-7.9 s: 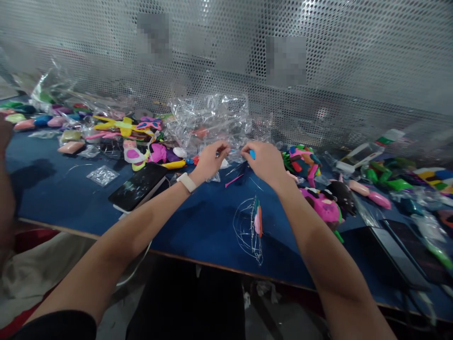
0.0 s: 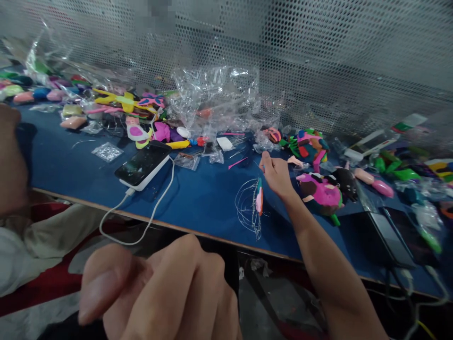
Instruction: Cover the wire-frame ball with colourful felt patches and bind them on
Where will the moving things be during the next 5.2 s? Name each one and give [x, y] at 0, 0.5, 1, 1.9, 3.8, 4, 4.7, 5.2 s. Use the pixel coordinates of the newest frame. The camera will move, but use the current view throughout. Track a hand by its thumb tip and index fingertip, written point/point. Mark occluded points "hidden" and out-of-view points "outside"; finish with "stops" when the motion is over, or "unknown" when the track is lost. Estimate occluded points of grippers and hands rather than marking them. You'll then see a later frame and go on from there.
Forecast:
blue felt-like patch: hidden hidden hidden hidden [224, 141] [226, 153] stops
wire-frame ball with colourful patches: [251, 206] [251, 206] [251, 206] [247, 197] [227, 166] stops
right hand: [263, 150]/[265, 174] [260, 151]/[264, 175] [255, 154]/[253, 159] [275, 144]/[265, 164] [217, 151]/[217, 116] [219, 162]/[221, 124] [227, 153]/[225, 144] [228, 151]/[226, 149]

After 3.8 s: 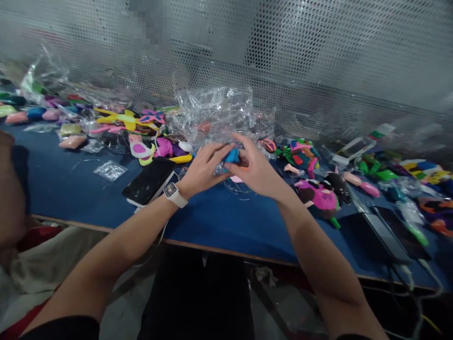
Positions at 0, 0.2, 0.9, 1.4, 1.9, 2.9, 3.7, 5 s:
blue felt-like patch: [232, 157] [234, 168] [238, 165] [235, 166] [235, 170] [237, 163] [236, 175] [237, 176]
left hand: [233, 172]/[236, 145] [233, 175]/[239, 159] [236, 178]/[240, 161] [234, 171]/[230, 171] [238, 178]/[230, 175] [237, 167]/[226, 176] [239, 176]/[226, 181] [239, 176]/[226, 182]
right hand: [226, 167]/[226, 135] [228, 176]/[229, 142] [236, 168]/[234, 160] [237, 167]/[234, 165] [237, 167]/[233, 166] [242, 166]/[238, 157] [240, 172]/[229, 165] [238, 171]/[228, 170]

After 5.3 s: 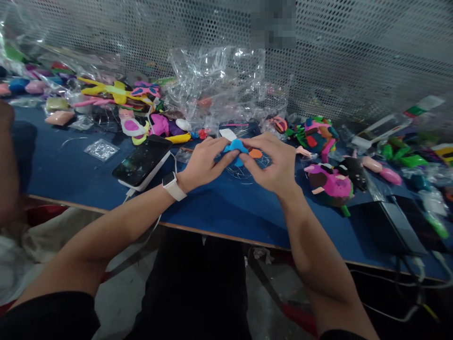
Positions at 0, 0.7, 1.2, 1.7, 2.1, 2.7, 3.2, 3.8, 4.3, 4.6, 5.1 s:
blue felt-like patch: [236, 149] [237, 151] [237, 160] [236, 153] [235, 153] [236, 152] [238, 152] [236, 148] [237, 143] [236, 151] [235, 157]
left hand: [238, 152]/[228, 158] [238, 147]/[229, 152] [240, 149]/[230, 156] [239, 145]/[229, 153] [240, 152]/[234, 152] [235, 142]/[233, 144] [240, 151]/[234, 152] [240, 154]/[224, 160] [238, 147]/[223, 156] [235, 146]/[219, 157] [237, 149]/[225, 159]
right hand: [241, 153]/[234, 145] [241, 149]/[236, 139] [239, 150]/[231, 147] [241, 145]/[240, 145] [242, 147]/[235, 149] [239, 147]/[237, 141] [239, 147]/[236, 144] [240, 148]/[239, 135] [239, 147]/[240, 134] [241, 145]/[237, 141] [238, 147]/[235, 146]

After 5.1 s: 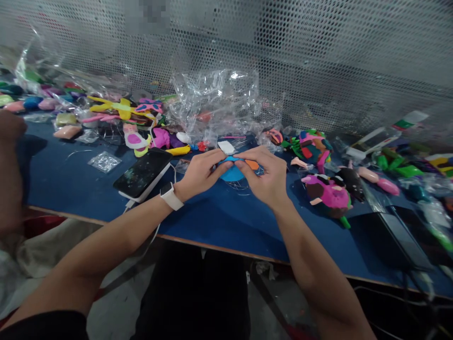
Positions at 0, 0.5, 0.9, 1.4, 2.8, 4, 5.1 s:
left hand: [233, 162]/[222, 171] [231, 161]/[225, 168] [231, 161]/[222, 173] [233, 161]/[224, 170] [234, 162]/[236, 160] [232, 160]/[236, 151] [233, 161]/[237, 157]

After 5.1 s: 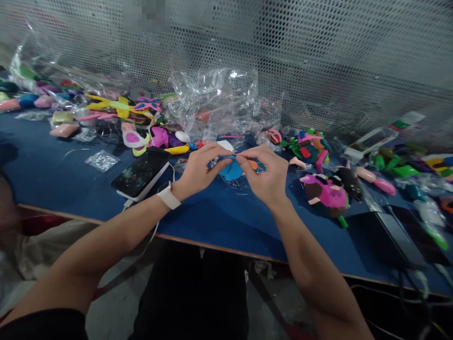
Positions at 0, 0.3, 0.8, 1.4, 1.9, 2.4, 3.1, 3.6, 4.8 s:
blue felt-like patch: [231, 169] [231, 163] [241, 156] [241, 153] [257, 151] [251, 154] [267, 149] [289, 142] [242, 163]
wire-frame ball with colourful patches: [241, 178] [241, 178] [241, 178] [241, 178] [241, 178] [241, 178] [243, 175] [230, 158] [221, 147]
left hand: [232, 159]/[236, 156] [231, 157]/[228, 143] [235, 160]/[232, 157] [236, 162]/[227, 167] [230, 157]/[214, 172] [225, 161]/[221, 163] [234, 161]/[238, 169] [239, 166]/[239, 156] [240, 180]/[236, 155]
right hand: [238, 156]/[235, 158] [236, 156]/[234, 153] [237, 154]/[237, 152] [237, 155]/[239, 161] [249, 147]/[246, 149] [245, 149]/[242, 152] [266, 143]/[256, 151] [282, 136]/[276, 138] [238, 165]/[238, 156]

